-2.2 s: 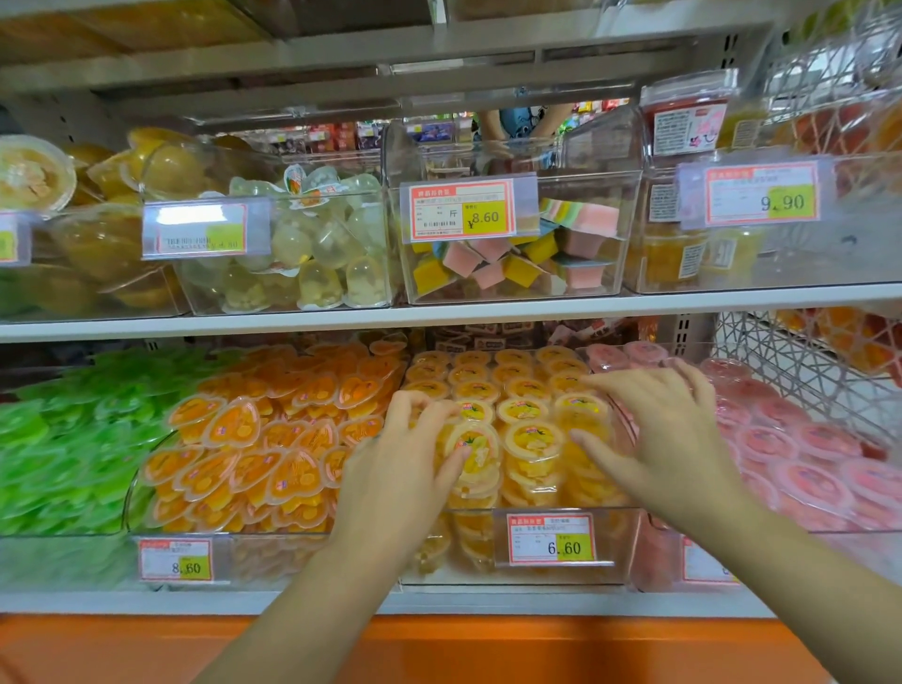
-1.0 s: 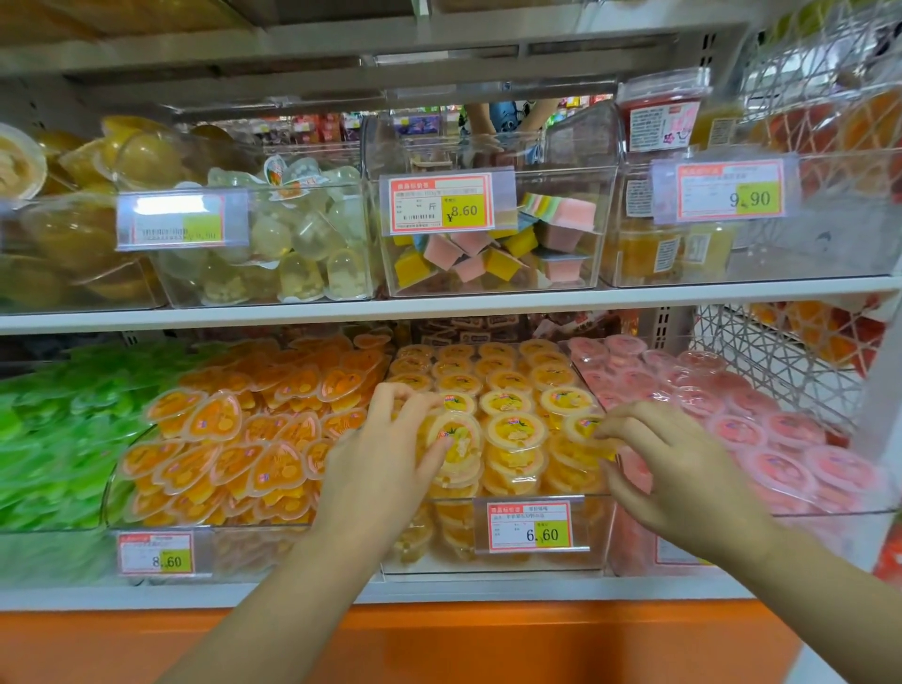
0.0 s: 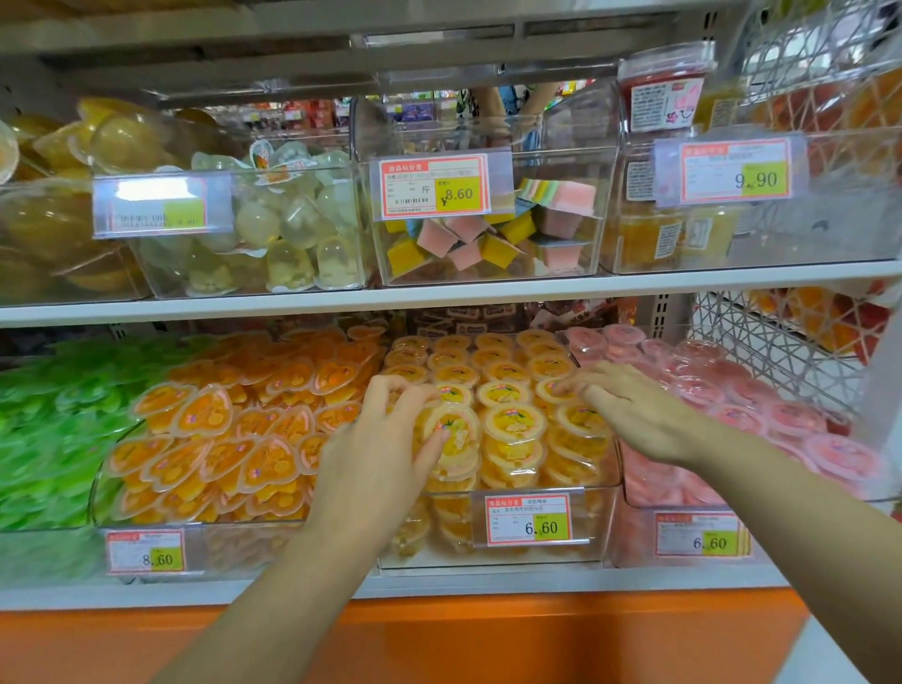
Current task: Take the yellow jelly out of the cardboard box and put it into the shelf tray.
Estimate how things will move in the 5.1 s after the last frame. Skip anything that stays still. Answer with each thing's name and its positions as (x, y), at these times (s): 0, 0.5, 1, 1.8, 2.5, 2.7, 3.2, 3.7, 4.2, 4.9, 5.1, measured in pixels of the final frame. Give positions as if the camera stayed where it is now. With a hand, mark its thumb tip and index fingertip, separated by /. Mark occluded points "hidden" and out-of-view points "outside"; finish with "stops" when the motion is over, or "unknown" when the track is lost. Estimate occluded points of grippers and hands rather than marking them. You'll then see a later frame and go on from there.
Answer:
yellow jelly cup: hidden hidden hidden (410, 430) (386, 427) (388, 434) (376, 430) (389, 434) stops
left hand: (447, 422)/(437, 384) (446, 423)/(437, 385) (447, 425)/(436, 385) (439, 424)/(431, 385) (398, 453)/(385, 425) (405, 457)/(382, 429) (388, 458)/(389, 416) (403, 449)/(395, 436) (389, 451)/(390, 439) (410, 474)/(405, 428) (415, 484)/(412, 428)
right hand: (577, 383)/(541, 390) (601, 424)/(560, 386) (566, 434)/(566, 403) (450, 476)/(437, 412) (419, 446)/(452, 425) (420, 454)/(461, 433) (453, 454)/(456, 438) (456, 458)/(456, 434) (458, 455)/(459, 431) (432, 486)/(447, 426) (468, 478)/(484, 411)

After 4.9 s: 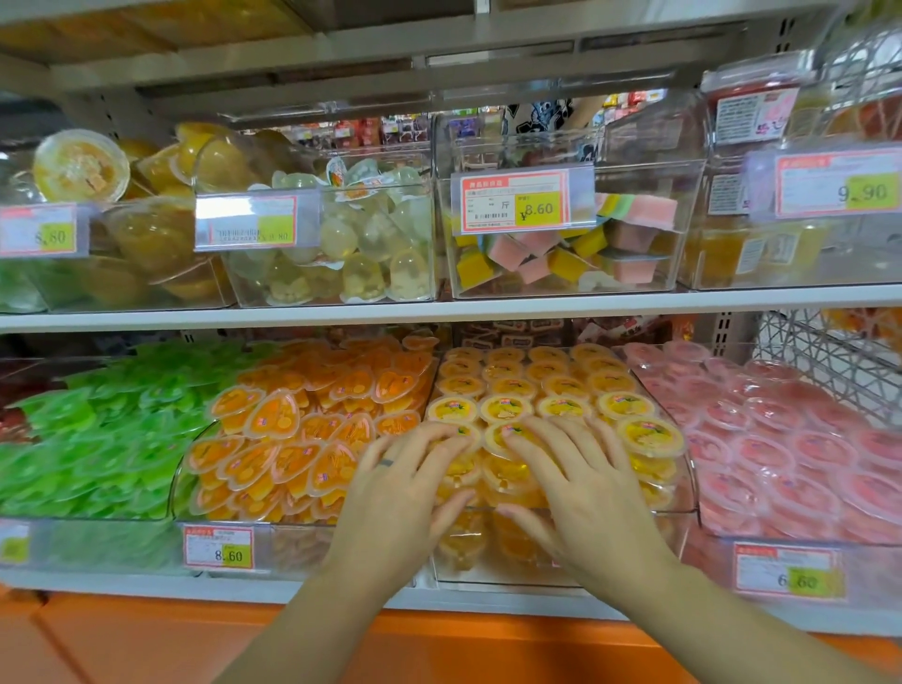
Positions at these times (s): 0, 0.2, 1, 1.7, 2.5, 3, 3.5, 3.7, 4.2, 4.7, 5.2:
yellow jelly cup: hidden hidden hidden outside hidden hidden outside outside outside (733, 588) (519, 377)
yellow jelly cup: hidden hidden hidden hidden outside outside outside outside outside (583, 561) (406, 419)
left hand: (475, 487)/(469, 440) (480, 497)/(476, 440) (519, 519)/(535, 449) outside outside outside outside outside outside/(657, 648) (590, 554)/(585, 496) (403, 411)/(399, 390)
right hand: (497, 501)/(510, 440) (537, 495)/(550, 426) (592, 492)/(587, 428) outside outside outside outside outside outside (680, 596)/(692, 520) (512, 372)/(507, 364)

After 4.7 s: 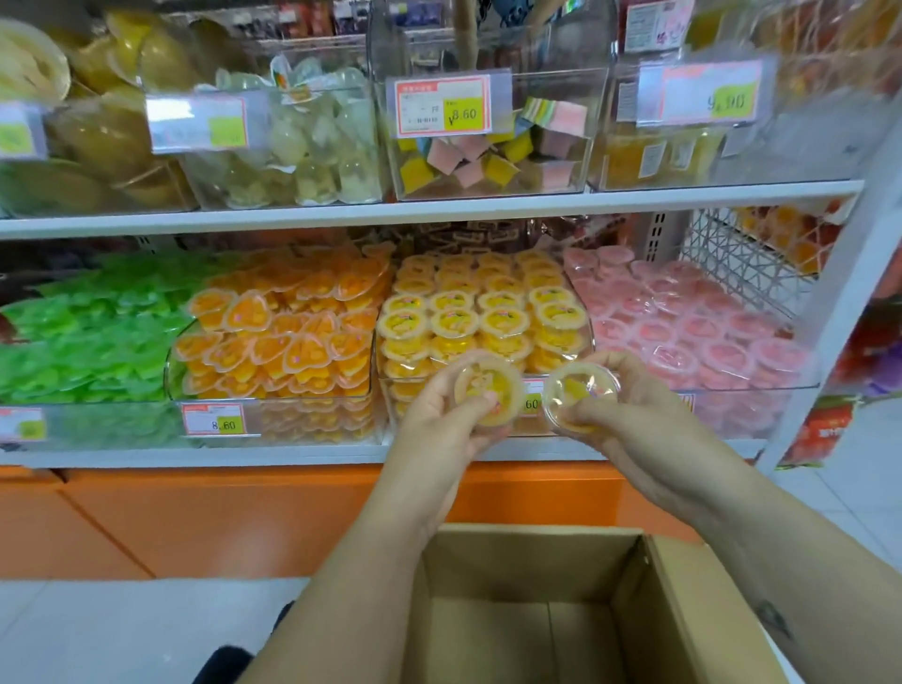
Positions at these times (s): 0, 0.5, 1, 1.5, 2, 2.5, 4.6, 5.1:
yellow jelly cup: (581, 398) (457, 271) (433, 258) (416, 248) stops
yellow jelly cup: (488, 392) (362, 306) (364, 303) (366, 300) (367, 301) (382, 304) hidden hidden
left hand: (495, 389)/(494, 351) (358, 299)/(354, 282) unknown
right hand: (552, 411)/(567, 363) (451, 268)/(448, 261) unknown

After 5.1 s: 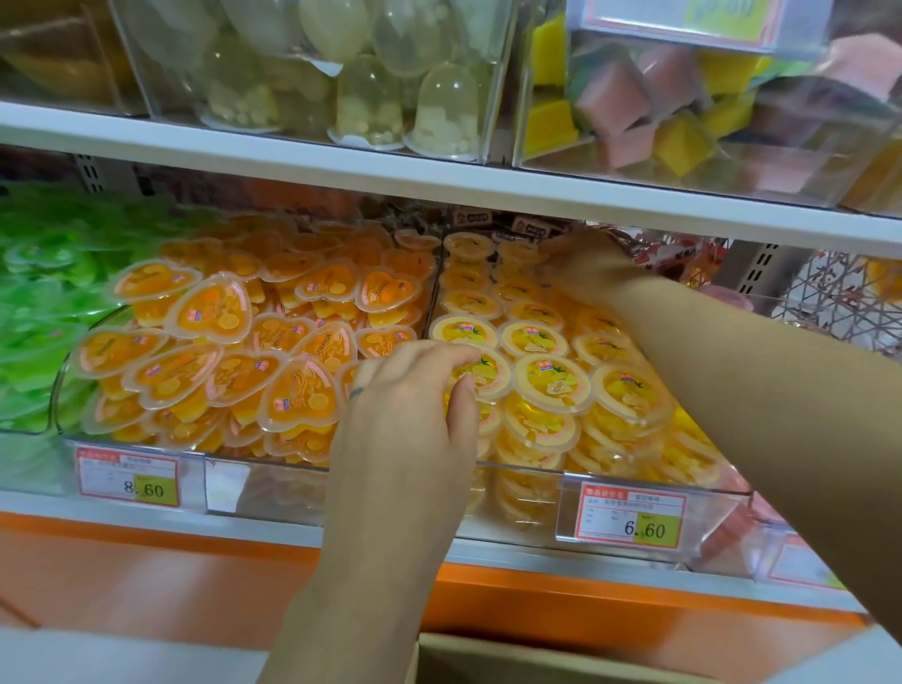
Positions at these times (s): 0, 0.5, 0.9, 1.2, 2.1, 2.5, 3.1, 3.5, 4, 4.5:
left hand: (466, 375)/(481, 347) (466, 376)/(477, 344) (569, 468)/(560, 392) (562, 461)/(552, 385) unknown

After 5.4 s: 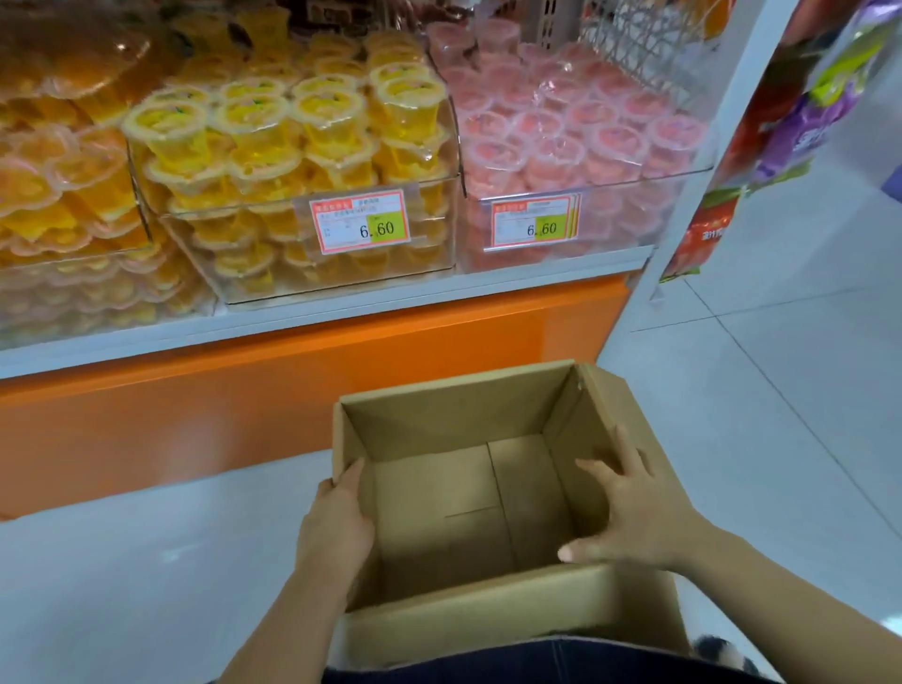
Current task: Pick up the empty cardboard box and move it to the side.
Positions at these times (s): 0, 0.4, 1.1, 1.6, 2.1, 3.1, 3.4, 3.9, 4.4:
open cardboard box: (479, 501) (674, 468) (756, 443) outside outside hidden hidden hidden hidden
left hand: (349, 508)/(353, 449) (575, 505)/(550, 445) (613, 459)/(624, 435) (868, 408)/(849, 394) outside unknown
right hand: (556, 553)/(571, 452) (726, 554)/(751, 499) (730, 578)/(755, 560) outside outside unknown

